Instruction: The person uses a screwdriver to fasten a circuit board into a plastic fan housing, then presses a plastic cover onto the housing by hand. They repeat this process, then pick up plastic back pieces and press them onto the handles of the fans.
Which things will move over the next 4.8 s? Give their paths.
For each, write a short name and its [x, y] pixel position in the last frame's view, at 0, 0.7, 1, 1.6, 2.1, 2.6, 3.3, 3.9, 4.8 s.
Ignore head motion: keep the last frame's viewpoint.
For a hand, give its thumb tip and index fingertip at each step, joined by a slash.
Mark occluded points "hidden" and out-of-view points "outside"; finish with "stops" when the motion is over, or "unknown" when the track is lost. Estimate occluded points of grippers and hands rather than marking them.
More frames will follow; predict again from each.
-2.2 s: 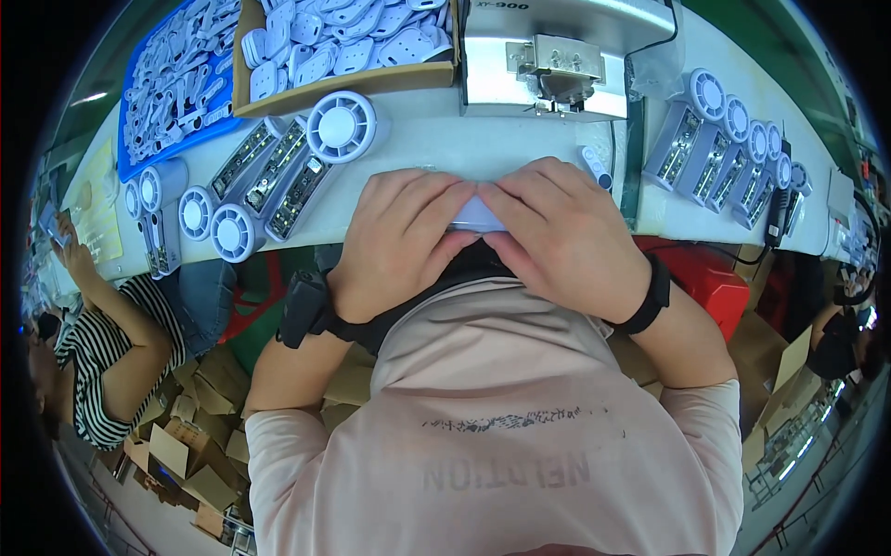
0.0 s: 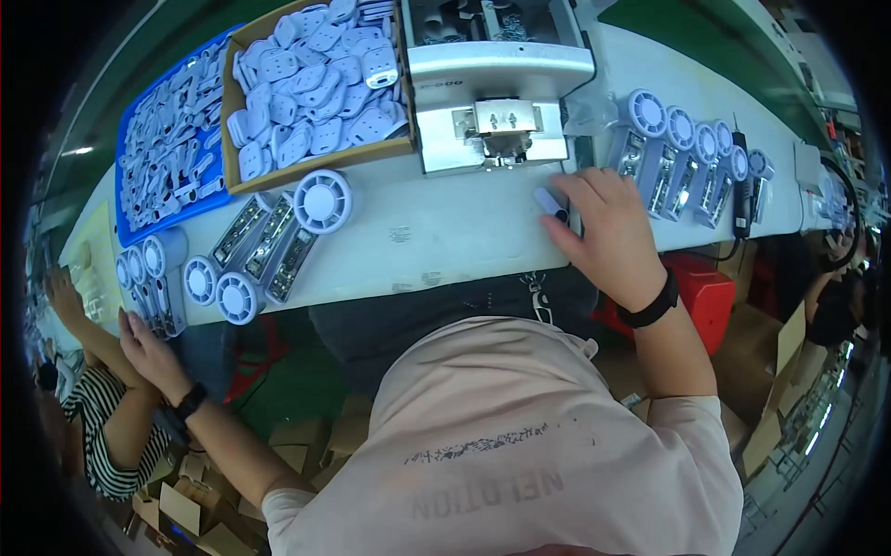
lavender handheld fan: [306, 234] [346, 253] [477, 249] stops
narrow lavender cover with hole: [553, 206] [551, 233] [475, 277] [464, 254] stops
left hand: [139, 310]/[132, 301] [341, 276]/[324, 247] [463, 271]/[465, 228] [457, 269]/[455, 247] [450, 271]/[450, 248] [455, 269]/[454, 248] [453, 271]/[455, 248] [451, 260]/[447, 239] [455, 265]/[453, 245]
right hand: [561, 219]/[560, 185] [556, 245]/[551, 218] [503, 278]/[492, 254] [493, 264]/[485, 244] stops

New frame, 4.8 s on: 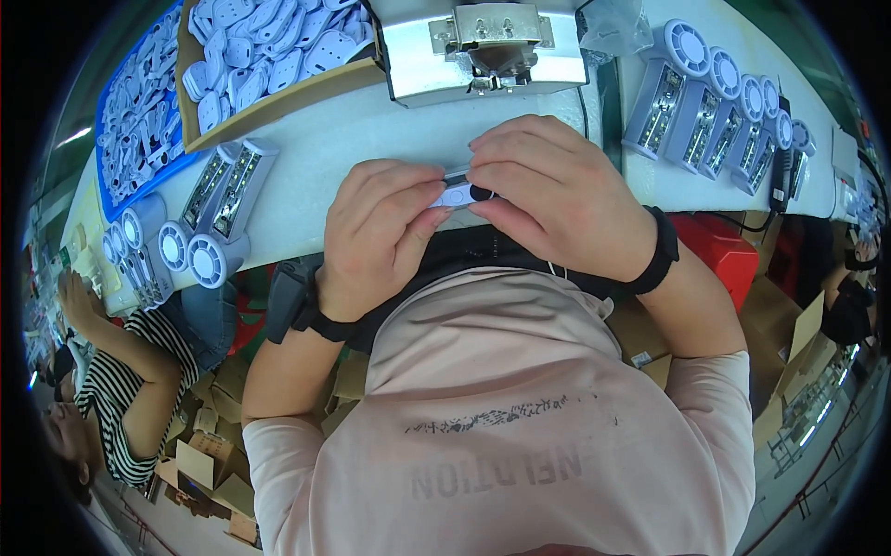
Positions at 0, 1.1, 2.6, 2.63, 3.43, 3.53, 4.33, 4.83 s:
lavender handheld fan: [462, 188] [459, 199] [455, 193] [451, 193] [112, 281] [124, 265] [109, 273] [109, 273]
lavender handheld fan: [227, 218] [227, 218] [227, 218] [227, 218] [227, 218] [227, 218] [338, 211] [462, 190]
narrow lavender cover with hole: [457, 196] [454, 201] [456, 209] [451, 210] [117, 292] [128, 271] hidden hidden
narrow lavender cover with hole: hidden hidden hidden hidden hidden hidden [154, 154] [162, 186]
left hand: [446, 209]/[440, 186] [442, 211]/[441, 182] [443, 215]/[455, 152] [442, 218]/[453, 153] [126, 290]/[120, 289] [131, 279]/[127, 275] [164, 152]/[154, 133] [193, 184]/[179, 167]
right hand: [490, 210]/[483, 182] [489, 214]/[483, 195] [493, 212]/[469, 171] [491, 214]/[466, 171] [461, 235]/[434, 183] [417, 225]/[382, 176] [425, 215]/[405, 185] [531, 219]/[532, 154]

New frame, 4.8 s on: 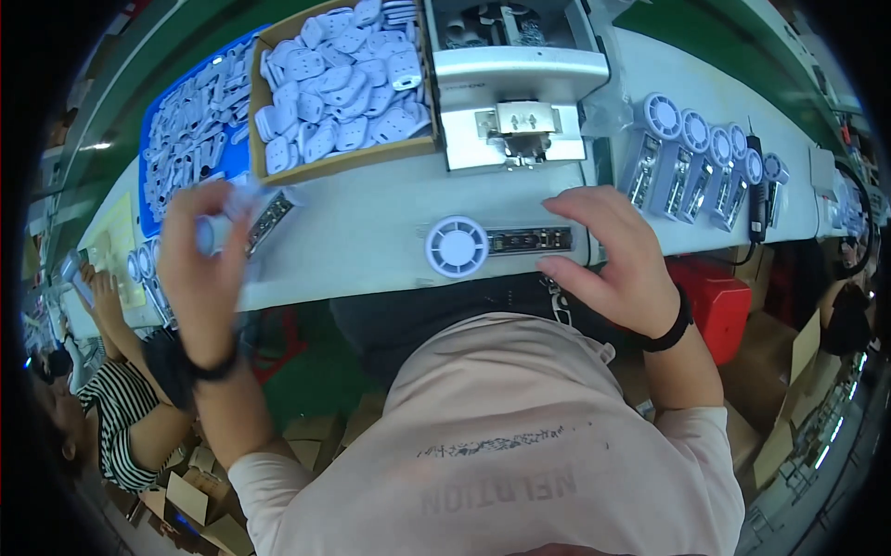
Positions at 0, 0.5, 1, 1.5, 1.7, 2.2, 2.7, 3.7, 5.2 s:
lavender handheld fan: [498, 243] [503, 245] [505, 241] [512, 242] [509, 240] [509, 254] [508, 277] [508, 267] [149, 282]
narrow lavender cover with hole: [231, 208] [533, 258] [515, 248] [518, 251] [512, 249] [510, 263] [515, 266] [525, 271] [151, 272]
left hand: [260, 215]/[251, 196] [471, 294]/[482, 263] [494, 267]/[505, 234] [493, 267]/[506, 240] [491, 265]/[503, 239] [493, 283]/[503, 262] [498, 300]/[498, 257] [481, 298]/[496, 252] [161, 290]/[146, 294]
right hand: [547, 269]/[548, 217] [547, 283]/[544, 255] [533, 264]/[528, 236] [543, 267]/[535, 243] [537, 263]/[530, 240] [528, 278]/[524, 238] [530, 296]/[513, 257] [547, 284]/[524, 230] [391, 286]/[352, 240]

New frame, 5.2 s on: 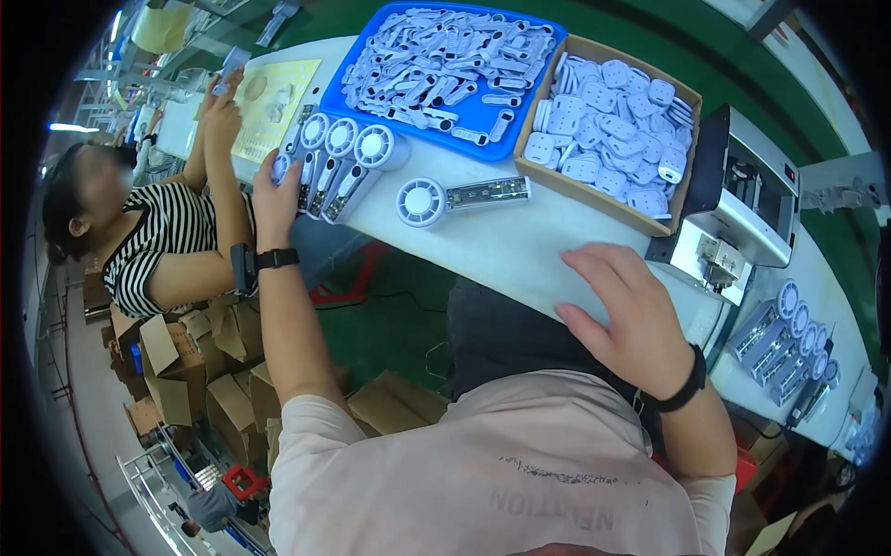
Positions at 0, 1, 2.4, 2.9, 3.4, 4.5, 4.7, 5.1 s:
lavender handheld fan: [459, 197] [644, 314] [647, 313] [648, 316] [647, 328] [636, 337] [637, 340] [630, 336]
narrow lavender cover with hole: hidden [495, 103] [656, 323] [654, 326] [647, 334] [635, 346] [633, 348] [630, 341]
left hand: [294, 161]/[274, 154] [479, 146]/[473, 119] [620, 326]/[644, 308] [618, 328]/[641, 316] [616, 332]/[637, 303] [603, 351]/[630, 328] [603, 351]/[629, 328] [607, 346]/[634, 319]
right hand: [569, 310]/[571, 257] [653, 351]/[674, 313] [653, 348]/[664, 327] [647, 343]/[660, 321] [637, 349]/[649, 321] [623, 365]/[636, 325] [626, 363]/[640, 322] [629, 359]/[639, 318]

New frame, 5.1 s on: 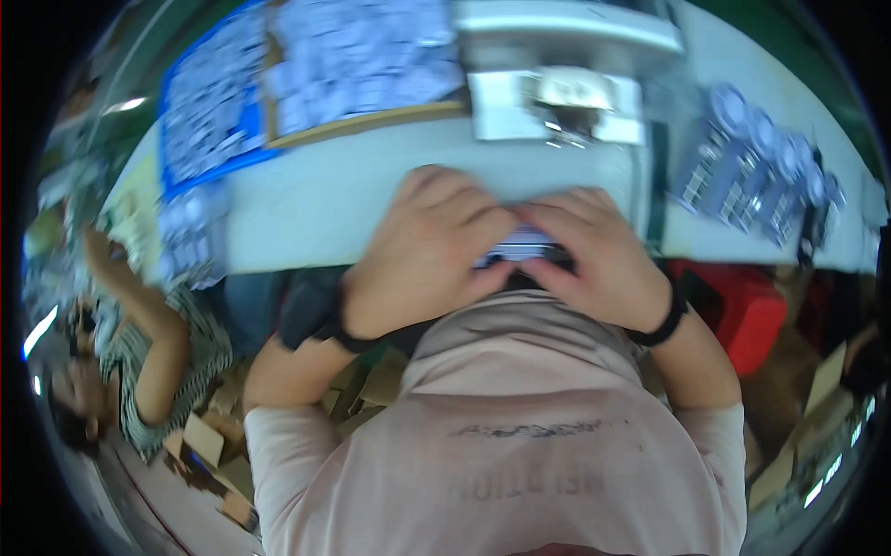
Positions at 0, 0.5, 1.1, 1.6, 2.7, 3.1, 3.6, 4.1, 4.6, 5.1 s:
lavender handheld fan: [508, 247] [381, 259] [228, 219] stops
lavender handheld fan: [710, 145] [710, 145] [710, 145] [739, 158] [535, 219] [535, 219] [531, 217] [540, 223] [539, 222] [539, 235]
narrow lavender cover with hole: [511, 253] [406, 242] [225, 212] hidden hidden [230, 216] stops
narrow lavender cover with hole: hidden hidden hidden hidden [209, 104] [557, 281] [552, 228] [558, 232] [550, 232] [544, 244]
left hand: [500, 263]/[513, 222] [381, 268]/[360, 228] [230, 231]/[205, 232] [356, 115]/[340, 75] [239, 111]/[230, 94] [521, 300]/[544, 267] [526, 245]/[540, 208] [529, 247]/[542, 220] [525, 243]/[539, 222] [523, 260]/[541, 213]
right hand: [543, 264]/[530, 214] [571, 257]/[563, 194] [692, 225]/[717, 195] [721, 187]/[742, 163] [611, 255]/[620, 196] [566, 297]/[568, 272] [574, 249]/[571, 223] [581, 251]/[575, 226] [571, 247]/[577, 215] [563, 260]/[562, 222]

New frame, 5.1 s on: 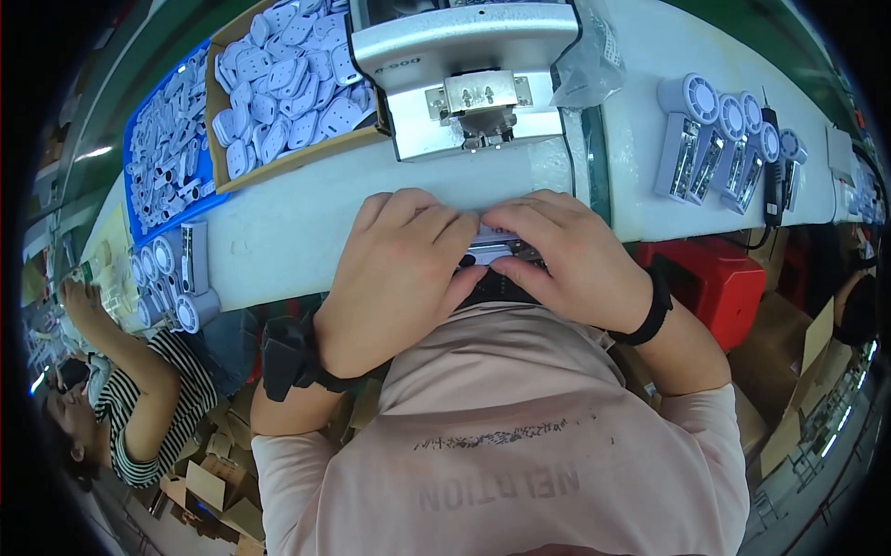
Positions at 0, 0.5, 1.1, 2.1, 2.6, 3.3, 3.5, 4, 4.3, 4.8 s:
lavender handheld fan: [476, 246] [482, 260] [487, 236] [178, 288] [185, 286] stops
lavender handheld fan: [688, 135] [688, 135] [688, 135] [688, 135] [697, 140] [479, 226] stops
narrow lavender cover with hole: [484, 254] [494, 274] [449, 265] hidden hidden hidden hidden [185, 276] stops
narrow lavender cover with hole: hidden hidden hidden hidden hidden [198, 143] [180, 139] [491, 324] [500, 236] [497, 233]
left hand: [466, 274]/[476, 224] [475, 289]/[478, 242] [464, 279]/[478, 223] [209, 291]/[176, 275] [271, 113]/[258, 82] [197, 160]/[189, 148] [184, 151]/[185, 130] [482, 323]/[492, 255] [431, 262]/[435, 220] [473, 251]/[482, 221]
right hand: [507, 267]/[498, 229] [506, 285]/[497, 246] [526, 240]/[515, 209] [697, 158]/[722, 159] [692, 166]/[706, 162] [517, 241]/[503, 202] [530, 246]/[523, 196] [522, 324]/[511, 305] [529, 253]/[518, 232] [521, 250]/[512, 221]

